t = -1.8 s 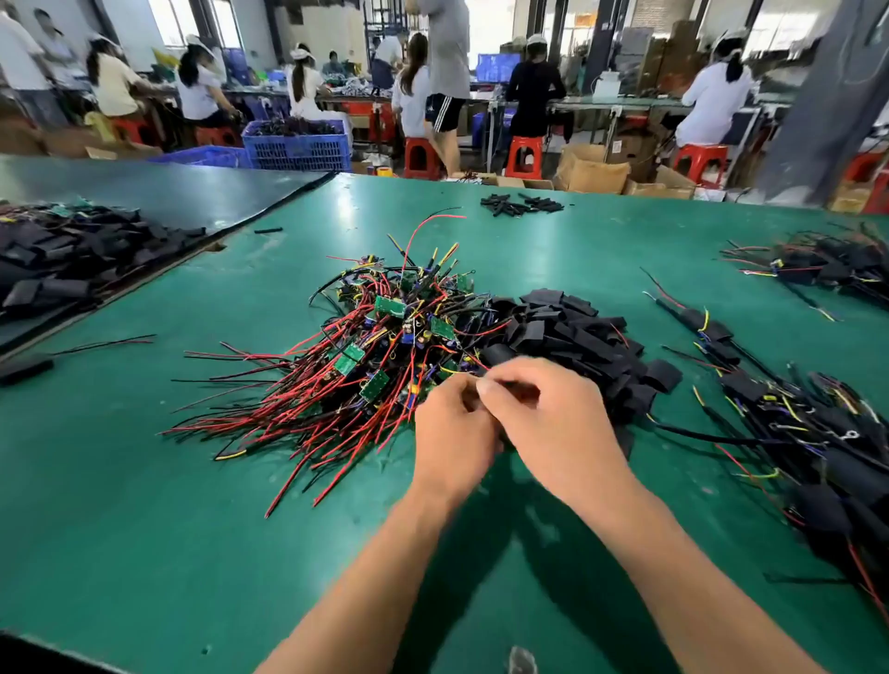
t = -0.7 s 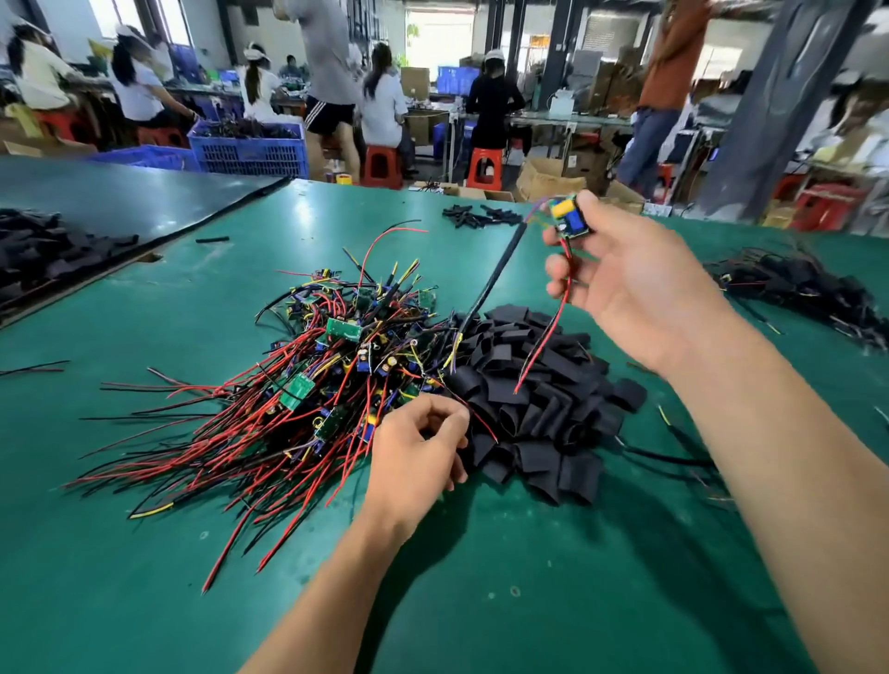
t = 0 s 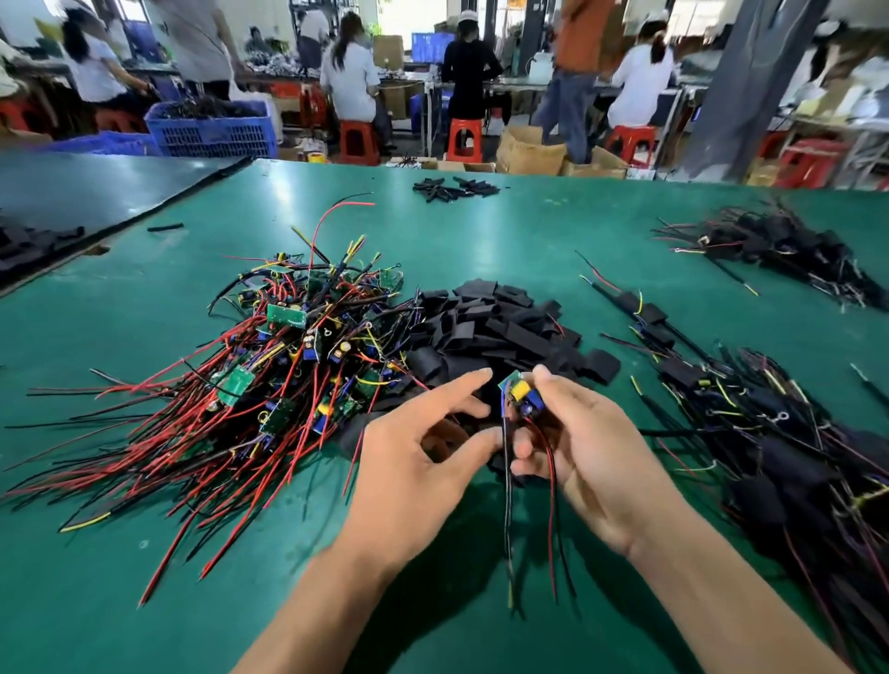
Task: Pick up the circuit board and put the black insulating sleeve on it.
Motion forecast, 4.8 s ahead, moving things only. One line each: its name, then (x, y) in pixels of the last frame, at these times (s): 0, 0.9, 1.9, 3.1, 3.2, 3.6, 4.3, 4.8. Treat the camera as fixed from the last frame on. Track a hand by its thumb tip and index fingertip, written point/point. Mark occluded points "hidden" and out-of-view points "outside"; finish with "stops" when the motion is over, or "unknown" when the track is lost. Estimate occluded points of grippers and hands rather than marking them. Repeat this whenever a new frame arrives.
small circuit board with wires: (521, 395) (473, 428) (430, 408) (390, 375) (390, 374) (392, 373) (418, 376) (479, 394)
black insulating sleeve: hidden hidden (559, 406) (574, 365) (575, 364) (578, 357) (533, 378) (518, 389)
left hand: (498, 429)/(487, 375) (448, 394)/(460, 402) (424, 386)/(429, 393) (387, 369)/(382, 368) (385, 368)/(381, 367) (387, 370)/(382, 369) (412, 373)/(415, 370) (456, 400)/(470, 386)
right hand: (531, 368)/(505, 399) (486, 428)/(467, 433) (536, 407)/(550, 389) (589, 369)/(573, 349) (594, 368)/(578, 348) (594, 361)/(581, 349) (544, 398)/(545, 365) (525, 413)/(528, 375)

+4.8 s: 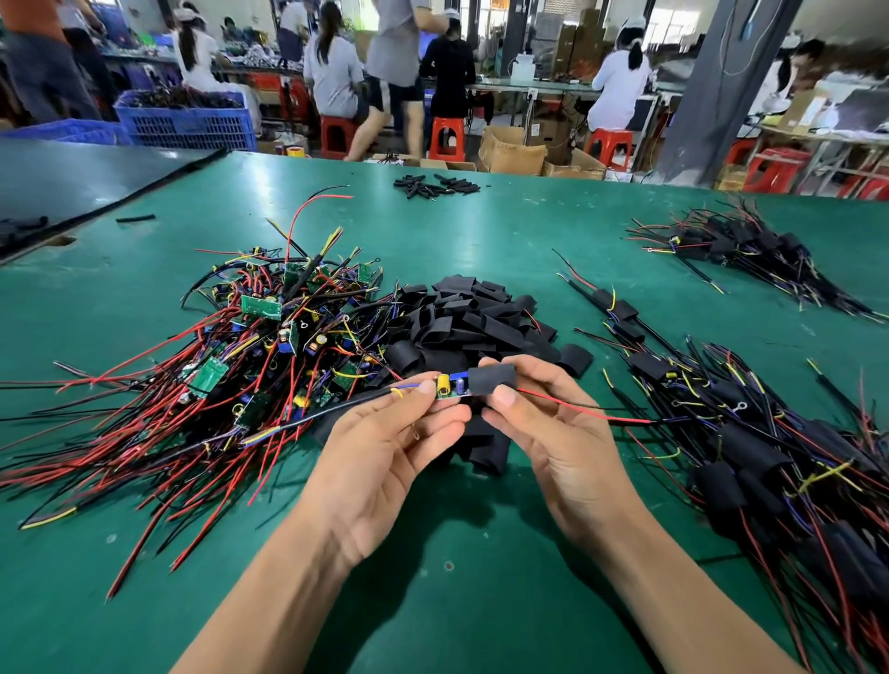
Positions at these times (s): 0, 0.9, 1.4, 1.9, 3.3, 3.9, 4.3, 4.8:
black insulating sleeve: (492, 379) (490, 383) (484, 391) (485, 389) (493, 399) (483, 401) (485, 395) (481, 393)
left hand: (431, 390)/(446, 377) (442, 391)/(457, 393) (458, 408)/(461, 411) (460, 406)/(453, 398) (461, 411)/(467, 411) (450, 405)/(455, 402) (447, 409)/(451, 388) (450, 402)/(456, 385)
right hand: (498, 402)/(501, 365) (492, 395)/(487, 380) (488, 395)/(488, 384) (488, 393)/(486, 373) (479, 411)/(483, 397) (478, 416)/(477, 389) (478, 405)/(476, 358) (491, 384)/(475, 345)

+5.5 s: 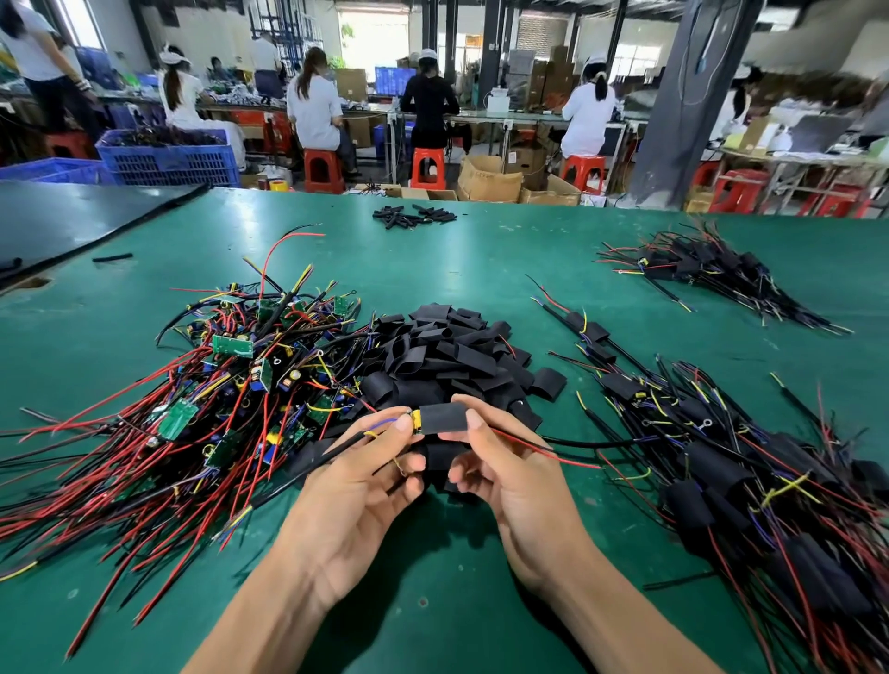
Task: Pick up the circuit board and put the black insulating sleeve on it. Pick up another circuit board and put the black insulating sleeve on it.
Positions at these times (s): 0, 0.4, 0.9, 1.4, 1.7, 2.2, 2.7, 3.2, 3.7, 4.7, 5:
small circuit board with wires: (421, 420) (423, 424) (422, 423) (424, 424) (429, 426) (428, 433) (432, 438) (433, 434) (441, 452) (579, 444) (617, 442)
black insulating sleeve: (443, 418) (446, 419) (439, 421) (438, 422) (441, 423) (439, 431) (439, 436) (440, 432) (447, 454) (580, 445) (617, 442)
left hand: (413, 427)/(417, 413) (418, 434)/(417, 421) (410, 433)/(413, 422) (413, 438)/(416, 418) (418, 444)/(421, 416) (423, 452)/(414, 438) (430, 456)/(433, 434) (419, 440)/(420, 439) (433, 443)/(433, 451) (386, 437)/(391, 438) (329, 419)/(311, 397)
right hand: (462, 424)/(446, 403) (468, 416)/(454, 395) (456, 423)/(442, 398) (460, 427)/(446, 395) (456, 427)/(437, 410) (460, 433)/(429, 424) (460, 436)/(427, 420) (451, 438)/(435, 430) (439, 446)/(430, 476) (574, 389)/(562, 410) (460, 444)/(466, 458)

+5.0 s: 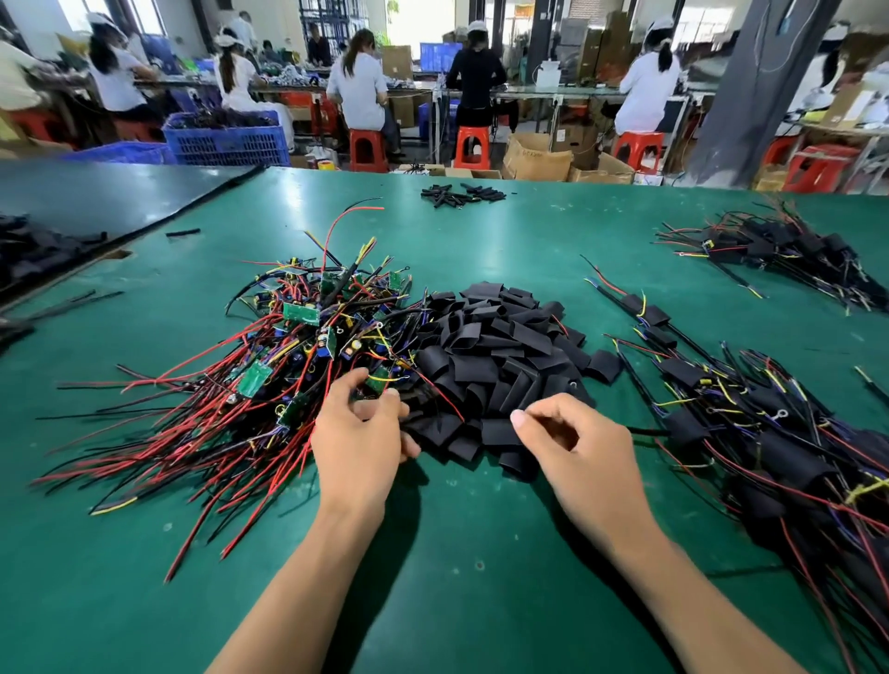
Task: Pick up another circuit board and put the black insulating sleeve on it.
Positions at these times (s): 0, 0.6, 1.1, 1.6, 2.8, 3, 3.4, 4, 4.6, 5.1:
small circuit board with wires: hidden hidden hidden (424, 354) (456, 349) (491, 324) (578, 295) (486, 411) (472, 405) (400, 377)
green circuit board with wires: hidden hidden hidden (391, 356) (388, 355) (385, 355) (393, 361) (406, 374) stops
left hand: (388, 388)/(371, 366) (394, 395)/(404, 397) (389, 393)/(399, 394) (397, 369)/(398, 380) (390, 360)/(392, 364) (379, 363)/(374, 356) (395, 365)/(411, 387) (486, 413)/(486, 396) (473, 393)/(464, 388) (406, 363)/(396, 373)
right hand: (516, 418)/(522, 432) (417, 378)/(419, 372) (429, 302)/(432, 326) (480, 376)/(481, 401) (452, 345)/(454, 370) (503, 307)/(489, 330) (581, 294)/(534, 299) (505, 386)/(511, 420) (547, 400)/(555, 386) (585, 390)/(590, 390)

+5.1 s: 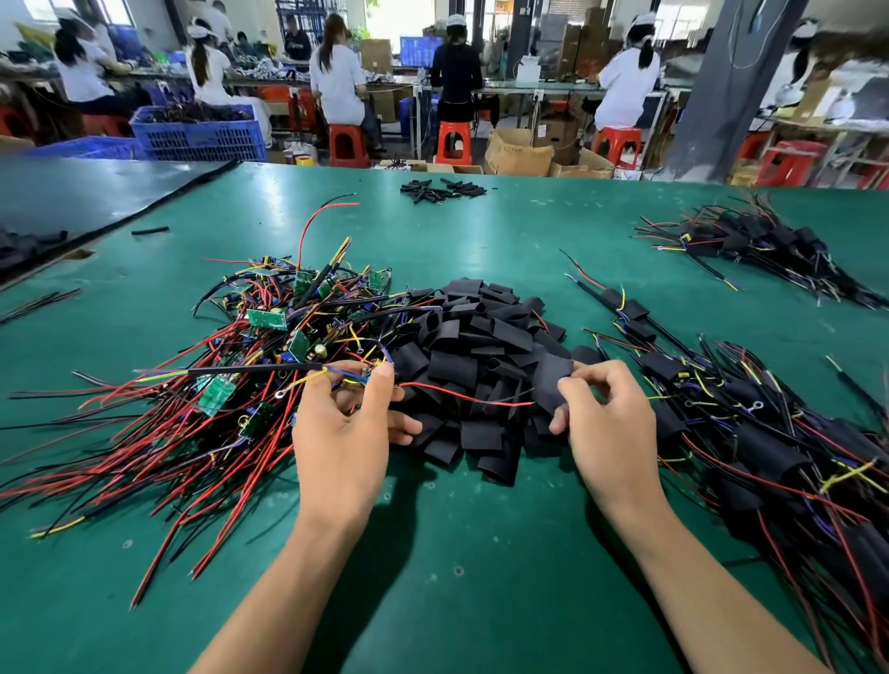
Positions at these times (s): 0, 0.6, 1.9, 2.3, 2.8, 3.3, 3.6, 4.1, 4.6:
small circuit board with wires: (375, 378) (380, 379) (363, 372) (347, 369) (406, 366) (459, 385) (453, 387) stops
black insulating sleeve: (551, 382) (507, 412) (525, 379) (515, 381) (501, 378) (497, 380) (490, 386) (477, 393) (483, 388)
left hand: (380, 364)/(372, 374) (392, 373)/(372, 380) (367, 362)/(341, 369) (351, 357)/(334, 368) (401, 363)/(405, 368) (440, 384)/(452, 372) (436, 386)/(452, 373) (443, 389)/(455, 396) (446, 399)/(452, 390)
right hand: (565, 387)/(569, 387) (518, 420)/(535, 419) (526, 388)/(527, 359) (515, 393)/(523, 365) (505, 397)/(515, 365) (498, 397)/(504, 359) (487, 403)/(493, 366) (477, 411)/(474, 378) (503, 375)/(477, 362)

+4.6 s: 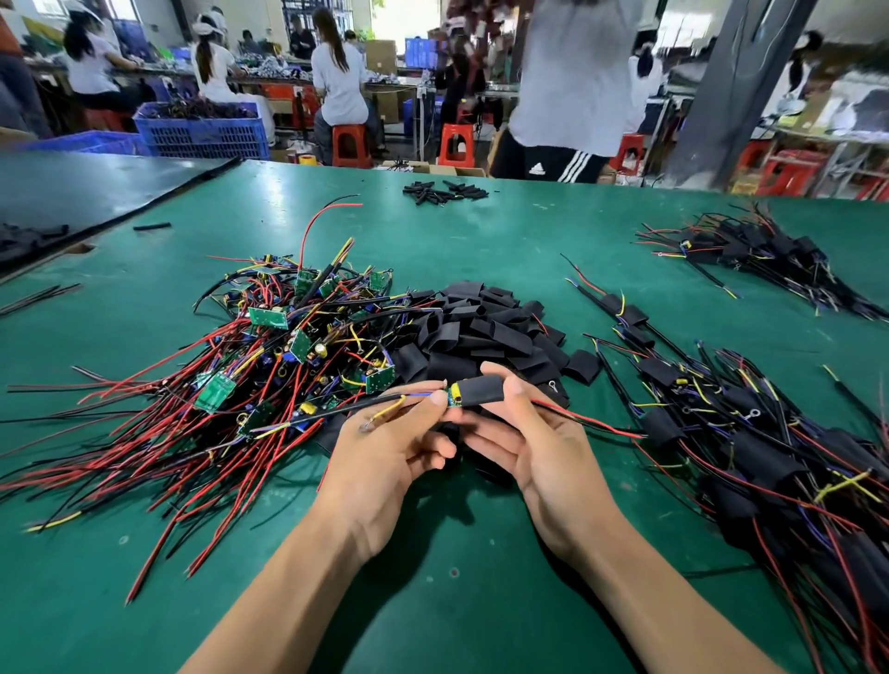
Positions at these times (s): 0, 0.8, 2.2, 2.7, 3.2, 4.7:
black insulating sleeve: (482, 391) (470, 401) (465, 405) (474, 405) (484, 397) (475, 401)
left hand: (445, 401)/(452, 392) (450, 407)/(444, 405) (443, 405)/(444, 416) (448, 399)/(446, 410) (460, 417)/(462, 406) (449, 404)/(455, 394)
right hand: (503, 378)/(477, 365) (491, 394)/(470, 375) (475, 415)/(471, 387) (461, 424)/(458, 400) (471, 413)/(458, 401) (491, 393)/(448, 393)

